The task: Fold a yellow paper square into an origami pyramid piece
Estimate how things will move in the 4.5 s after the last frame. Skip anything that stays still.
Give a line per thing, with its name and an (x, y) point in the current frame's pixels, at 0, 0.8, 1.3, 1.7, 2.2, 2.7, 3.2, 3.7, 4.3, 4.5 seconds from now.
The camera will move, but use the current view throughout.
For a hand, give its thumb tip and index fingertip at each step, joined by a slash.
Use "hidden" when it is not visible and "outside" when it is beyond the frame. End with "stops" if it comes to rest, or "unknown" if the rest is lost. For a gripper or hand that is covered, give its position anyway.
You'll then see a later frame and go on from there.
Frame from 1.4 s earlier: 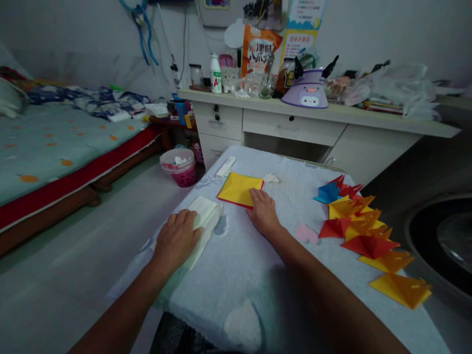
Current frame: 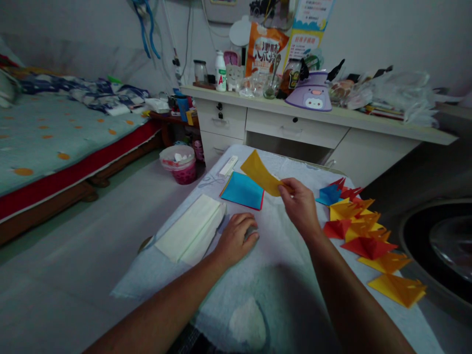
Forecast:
yellow paper square: (260, 174) (274, 241) (273, 249) stops
left hand: (256, 234)/(259, 228) (251, 230)/(252, 219) (248, 231)/(255, 229) (248, 233)/(255, 230) (245, 233)/(255, 230) (237, 241)/(256, 235) (243, 250)/(262, 242) (253, 255)/(265, 251) (251, 254)/(265, 252) (249, 253)/(264, 252)
right hand: (280, 187)/(276, 186) (298, 231)/(298, 223) (312, 230)/(312, 219) (325, 227)/(327, 218) (323, 227)/(319, 224) (323, 229)/(321, 222) (292, 240)/(283, 233) (289, 243)/(283, 234) (314, 241)/(306, 228) (299, 277)/(291, 241)

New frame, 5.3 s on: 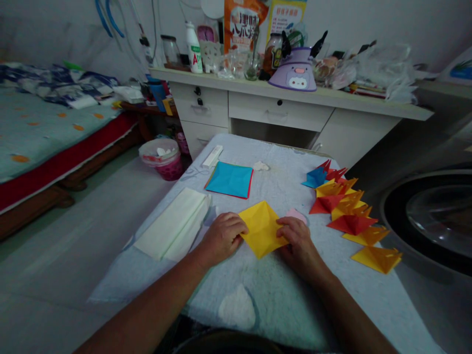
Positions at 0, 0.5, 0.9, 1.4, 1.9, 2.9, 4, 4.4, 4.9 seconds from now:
left hand: (237, 235)/(247, 235) (241, 236)/(248, 234) (244, 238)/(248, 241) (246, 242)/(248, 247) (243, 237)/(248, 236) (248, 236)/(257, 235) (250, 239)/(254, 237) (248, 234)/(243, 204) (248, 237)/(246, 210)
right hand: (283, 242)/(276, 237) (280, 240)/(278, 238) (280, 241)/(276, 237) (283, 242)/(276, 231) (283, 242)/(276, 235) (277, 239)/(267, 224) (296, 269)/(285, 248) (265, 236)/(267, 209) (261, 236)/(264, 215)

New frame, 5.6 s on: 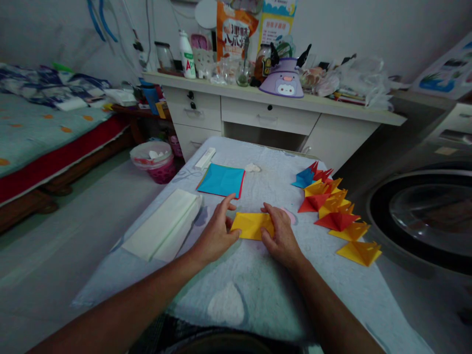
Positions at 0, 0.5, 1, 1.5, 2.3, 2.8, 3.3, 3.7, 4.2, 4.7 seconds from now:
yellow paper square: (251, 225) (254, 218) (256, 215) (254, 211) (254, 226) (253, 210) (254, 220) (257, 221) (254, 213) (253, 219)
left hand: (236, 229)/(236, 196) (245, 219)/(247, 214) (249, 220)/(251, 216) (251, 222)/(249, 213) (249, 225)/(245, 222) (250, 223)/(250, 214) (238, 208)/(234, 202) (244, 222)/(242, 199) (227, 197)/(235, 193) (243, 221)/(243, 209)
right hand: (265, 229)/(263, 205) (270, 220)/(266, 216) (269, 219)/(267, 216) (269, 219)/(271, 205) (271, 222)/(268, 211) (269, 221)/(271, 207) (266, 221)/(268, 221) (274, 214)/(279, 204) (274, 215)/(277, 205) (272, 216)/(274, 206)

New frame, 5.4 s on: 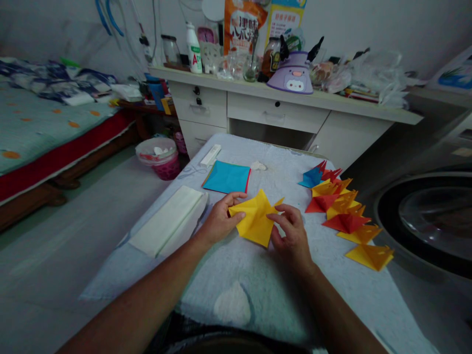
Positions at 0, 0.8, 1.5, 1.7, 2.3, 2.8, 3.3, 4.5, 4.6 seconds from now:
left hand: (248, 215)/(247, 197) (237, 206)/(241, 190) (244, 223)/(251, 219) (245, 229)/(247, 229) (243, 220)/(246, 204) (242, 217)/(244, 197) (242, 219)/(248, 212) (242, 222)/(247, 213) (240, 221)/(246, 209)
right hand: (276, 224)/(266, 217) (279, 227)/(284, 225) (275, 234)/(282, 231) (276, 234)/(276, 229) (276, 224)/(272, 228) (274, 226)/(280, 233) (276, 226)/(283, 214) (266, 229)/(278, 219) (271, 229)/(282, 219)

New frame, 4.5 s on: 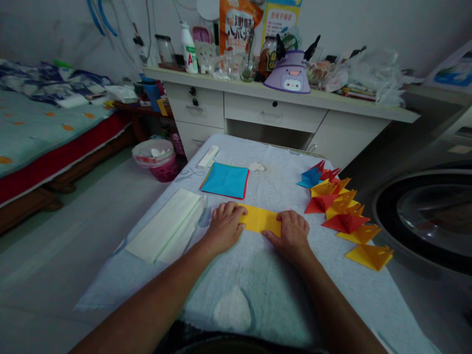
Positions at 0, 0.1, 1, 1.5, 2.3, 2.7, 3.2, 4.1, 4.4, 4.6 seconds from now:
left hand: (241, 224)/(246, 215) (239, 223)/(245, 211) (228, 221)/(241, 205) (230, 219)/(237, 198) (240, 224)/(240, 205) (240, 224)/(241, 204) (240, 222)/(244, 197) (257, 252)/(260, 223) (258, 247)/(261, 221) (258, 249)/(260, 217)
right hand: (265, 230)/(277, 220) (270, 231)/(281, 220) (286, 234)/(285, 216) (283, 219)/(282, 211) (278, 224)/(281, 213) (279, 225)/(281, 216) (279, 225)/(281, 209) (295, 218)/(288, 217) (292, 218)/(286, 216) (290, 218)/(285, 214)

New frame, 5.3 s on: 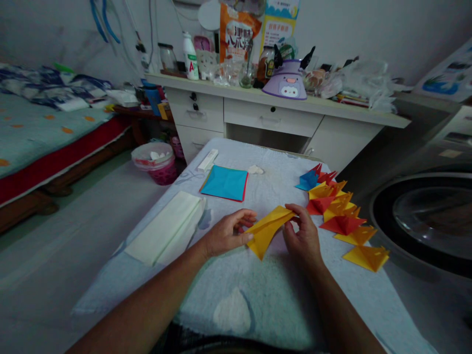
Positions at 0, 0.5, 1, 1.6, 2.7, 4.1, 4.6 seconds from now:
yellow paper square: (266, 228) (265, 228) (262, 222) (263, 223) (260, 223) (260, 218) (259, 219)
left hand: (254, 236)/(257, 218) (250, 229)/(253, 217) (247, 226)/(252, 214) (244, 222)/(251, 206) (237, 226)/(251, 216) (247, 240)/(256, 223) (250, 236)/(255, 234)
right hand: (288, 222)/(286, 206) (286, 220)/(286, 205) (287, 222)/(283, 207) (292, 222)/(288, 218) (283, 231)/(273, 218) (275, 234)/(267, 227) (274, 237)/(266, 234)

